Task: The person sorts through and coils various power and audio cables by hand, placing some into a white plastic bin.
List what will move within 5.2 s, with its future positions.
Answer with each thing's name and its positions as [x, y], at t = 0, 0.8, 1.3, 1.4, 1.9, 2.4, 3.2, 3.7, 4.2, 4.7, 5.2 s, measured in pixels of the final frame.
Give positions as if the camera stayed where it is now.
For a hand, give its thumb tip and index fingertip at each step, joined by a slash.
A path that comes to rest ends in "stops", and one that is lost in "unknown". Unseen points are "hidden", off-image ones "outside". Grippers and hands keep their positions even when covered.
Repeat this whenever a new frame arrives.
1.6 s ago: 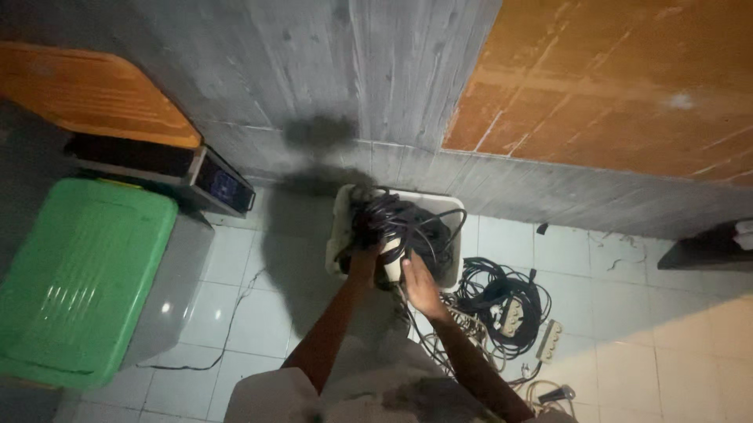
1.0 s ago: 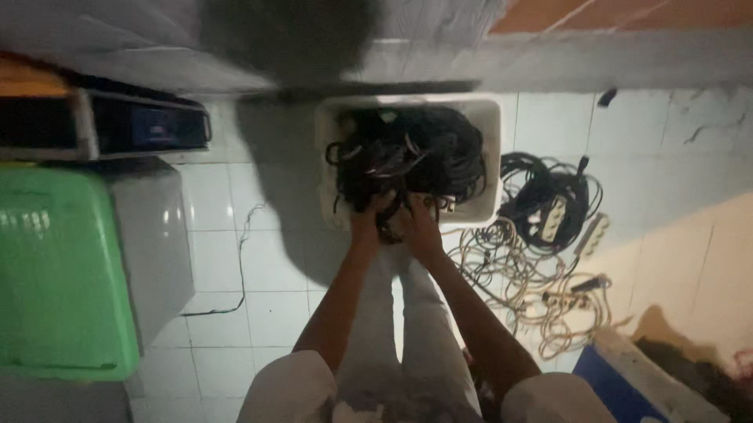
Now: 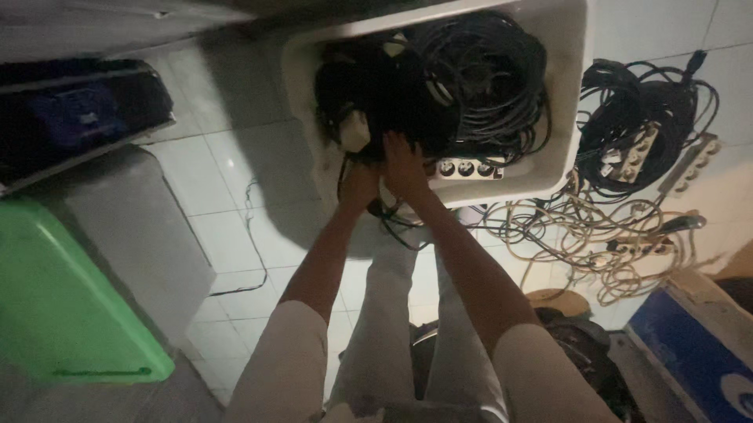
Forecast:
black extension cord bundle with cream socket: [367, 108] [436, 131] [448, 134] [448, 134] [456, 133] [502, 141] [655, 289] [565, 333] [383, 313] [179, 341] [199, 223]
left hand: [373, 160]/[367, 174] [510, 241]/[508, 230] [480, 246]/[496, 221] [476, 244]/[486, 223] [490, 239]/[479, 232] [521, 267]/[517, 256] outside/[654, 408] outside/[710, 353] [343, 375]/outside outside [97, 227]/[110, 212]
right hand: [384, 165]/[387, 135] [538, 238]/[566, 226] [473, 238]/[486, 238] [468, 237]/[480, 236] [447, 248]/[457, 237] [479, 260]/[477, 255] [687, 380]/[675, 373] [694, 392]/[720, 372] [440, 348]/[465, 288] [232, 304]/[245, 280] [271, 196]/[264, 187]

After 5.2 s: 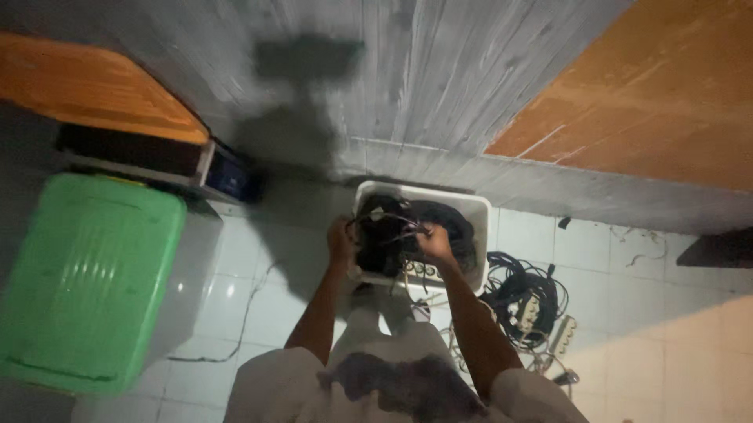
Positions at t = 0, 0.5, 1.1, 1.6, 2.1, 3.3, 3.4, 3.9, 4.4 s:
left hand: [348, 222]/[353, 219] [359, 232]/[357, 226] [384, 253]/[379, 243] [395, 278]/[376, 250] [387, 258]/[373, 248] [386, 275]/[394, 271] [385, 271]/[392, 268] [383, 264]/[385, 262] [388, 264]/[388, 264]
right hand: [415, 228]/[412, 227] [404, 242]/[405, 243] [409, 258]/[408, 253] [390, 271]/[403, 253] [389, 266]/[396, 256] [396, 279]/[399, 274] [396, 273]/[400, 269] [384, 279]/[392, 271] [384, 268]/[388, 262]

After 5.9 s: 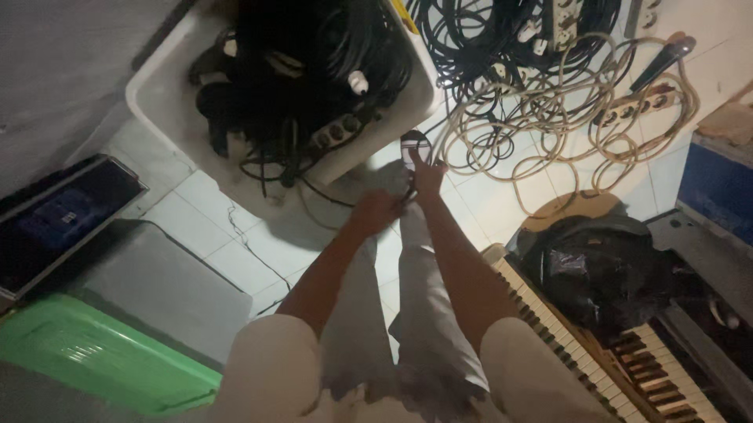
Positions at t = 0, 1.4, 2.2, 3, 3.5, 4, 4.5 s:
beige extension cord: [553, 127] [672, 408] outside hidden hidden outside outside
left hand: [404, 212]/[400, 206] [494, 285]/[434, 264] outside outside/[86, 343] unknown
right hand: [413, 154]/[430, 160] [497, 332]/[529, 317] outside/[339, 377] unknown

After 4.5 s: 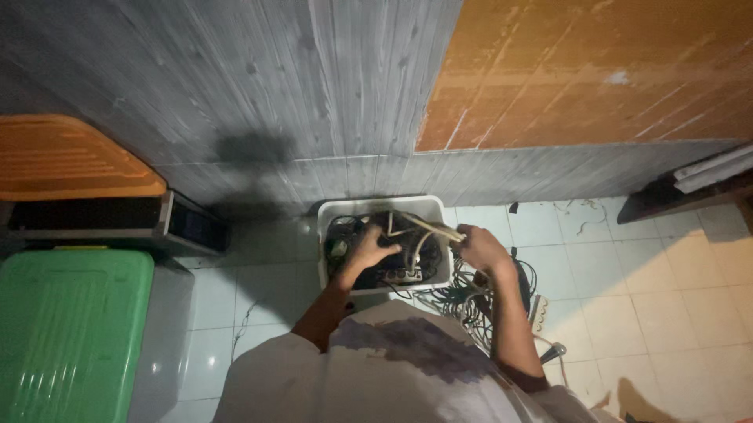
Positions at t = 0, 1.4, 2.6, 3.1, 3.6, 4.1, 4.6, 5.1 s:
beige extension cord: [421, 233] [404, 251] [411, 213] [366, 223] [363, 221] [367, 221] [364, 226] [346, 220]
left hand: [399, 254]/[392, 220] [399, 244]/[396, 230] [425, 254]/[424, 228] [427, 236]/[433, 226] [411, 224]/[411, 231] [388, 204]/[392, 213] [366, 201]/[371, 211] [369, 210]/[368, 212]
right hand: [450, 242]/[455, 235] [417, 254]/[415, 238] [415, 225]/[419, 221] [378, 246]/[384, 222] [421, 249]/[434, 225] [417, 276]/[418, 261] [436, 278]/[439, 285] [463, 254]/[473, 251]

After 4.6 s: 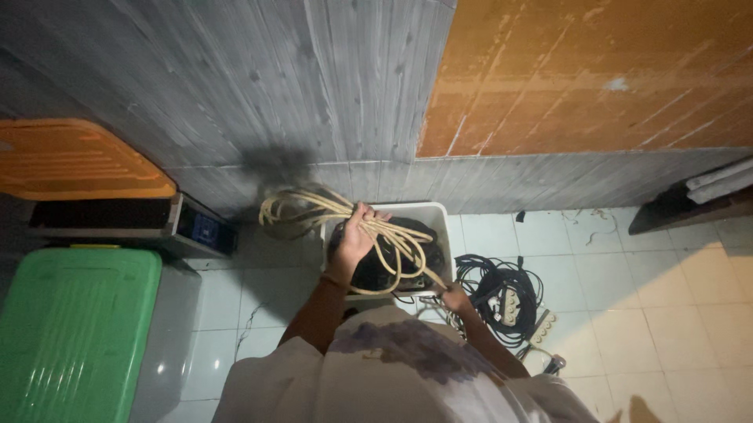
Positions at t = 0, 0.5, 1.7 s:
beige extension cord: [359, 229] [342, 223] [363, 235]
left hand: [360, 204]/[365, 214] [364, 213]/[363, 216] [406, 235]/[411, 236]
right hand: [431, 282]/[434, 290] [457, 258]/[467, 256] [365, 216]/[376, 205]

